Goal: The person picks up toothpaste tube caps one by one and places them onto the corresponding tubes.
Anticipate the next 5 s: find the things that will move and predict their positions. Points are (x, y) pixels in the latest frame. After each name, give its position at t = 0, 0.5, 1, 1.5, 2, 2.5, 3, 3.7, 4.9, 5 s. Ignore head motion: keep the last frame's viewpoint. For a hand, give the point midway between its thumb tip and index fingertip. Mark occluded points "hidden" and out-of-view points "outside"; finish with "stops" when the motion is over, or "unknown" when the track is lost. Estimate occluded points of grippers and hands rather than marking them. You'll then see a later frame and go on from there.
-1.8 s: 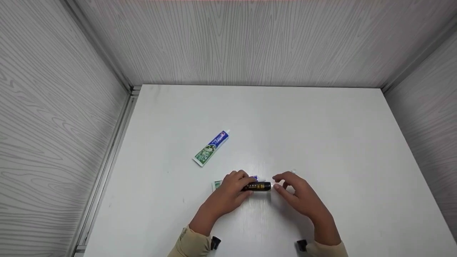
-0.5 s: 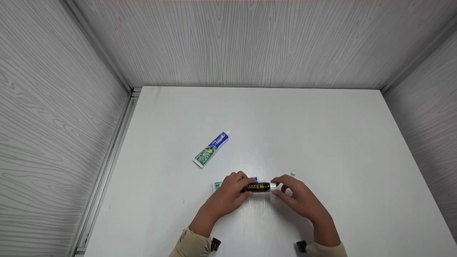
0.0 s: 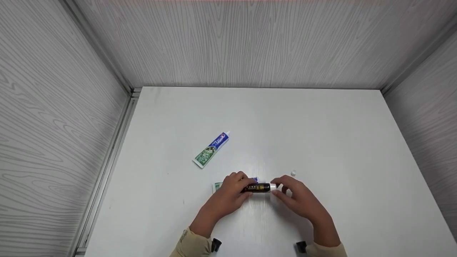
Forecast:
black and gold toothpaste tube: (248, 188) (248, 188) (248, 189) (248, 190) (246, 186) (241, 179) (235, 171) stops
white toothpaste cap: (273, 187) (273, 187) (274, 188) (273, 188) (271, 185) (264, 177) (257, 169) stops
left hand: (251, 184) (252, 185) (252, 185) (251, 186) (250, 182) (244, 175) (238, 168) (235, 170) (221, 158) (220, 157)
right hand: (267, 184) (268, 187) (268, 187) (267, 186) (268, 183) (273, 179) (279, 174) (281, 173) (292, 168) (293, 168)

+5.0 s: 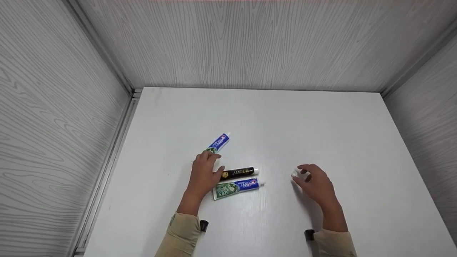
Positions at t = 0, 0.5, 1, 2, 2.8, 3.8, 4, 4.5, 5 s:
blue and green toothpaste tube: (212, 149) (213, 148) (215, 148) (215, 149) (217, 156) (238, 171) (242, 173) (250, 178) (250, 179)
small white toothpaste cap: (294, 173) (294, 174) (294, 174) (295, 173) (294, 171) (287, 174) (285, 175) (283, 174) (282, 176)
left hand: (220, 158) (216, 150) (216, 143) (215, 145) (217, 151) (239, 165) (244, 169) (251, 174) (251, 175)
right hand: (293, 170) (292, 171) (290, 173) (291, 172) (289, 169) (281, 173) (280, 173) (277, 173) (276, 173)

